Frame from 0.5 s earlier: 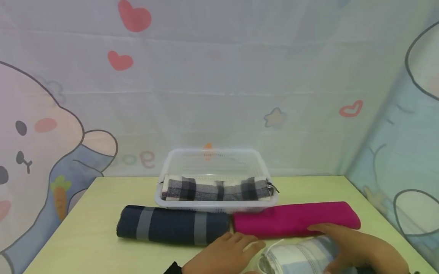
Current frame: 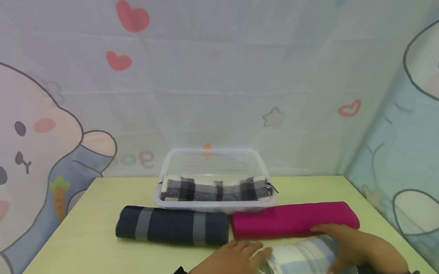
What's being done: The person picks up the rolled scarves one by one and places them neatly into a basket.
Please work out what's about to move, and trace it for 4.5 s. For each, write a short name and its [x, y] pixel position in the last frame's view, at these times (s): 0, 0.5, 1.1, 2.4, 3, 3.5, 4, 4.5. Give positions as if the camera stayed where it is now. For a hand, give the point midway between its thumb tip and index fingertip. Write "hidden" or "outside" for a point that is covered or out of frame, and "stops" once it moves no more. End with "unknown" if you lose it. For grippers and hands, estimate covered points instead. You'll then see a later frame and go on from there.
light blue plaid rolled scarf: [309, 258] [309, 258] [309, 258] [309, 258] [304, 257] [297, 256] stops
left hand: [270, 258] [273, 258] [277, 261] [281, 266] [276, 247] [274, 245] [281, 263] [282, 259]
right hand: [317, 241] [321, 241] [330, 240] [329, 244] [328, 246] [318, 247] stops

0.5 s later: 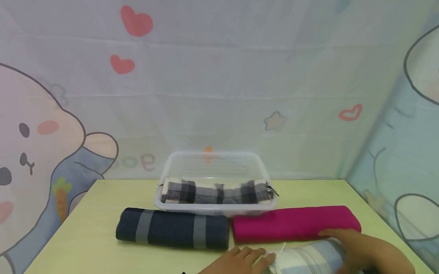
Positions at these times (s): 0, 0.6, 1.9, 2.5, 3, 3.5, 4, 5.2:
light blue plaid rolled scarf: [310, 260] [310, 260] [310, 260] [305, 261] [298, 260] [296, 260] [295, 261] [292, 260]
left hand: [273, 262] [278, 265] [282, 270] [277, 251] [275, 248] [282, 267] [282, 263] [267, 258]
right hand: [323, 246] [331, 245] [330, 249] [329, 250] [320, 251] [319, 252] [317, 253] [312, 249]

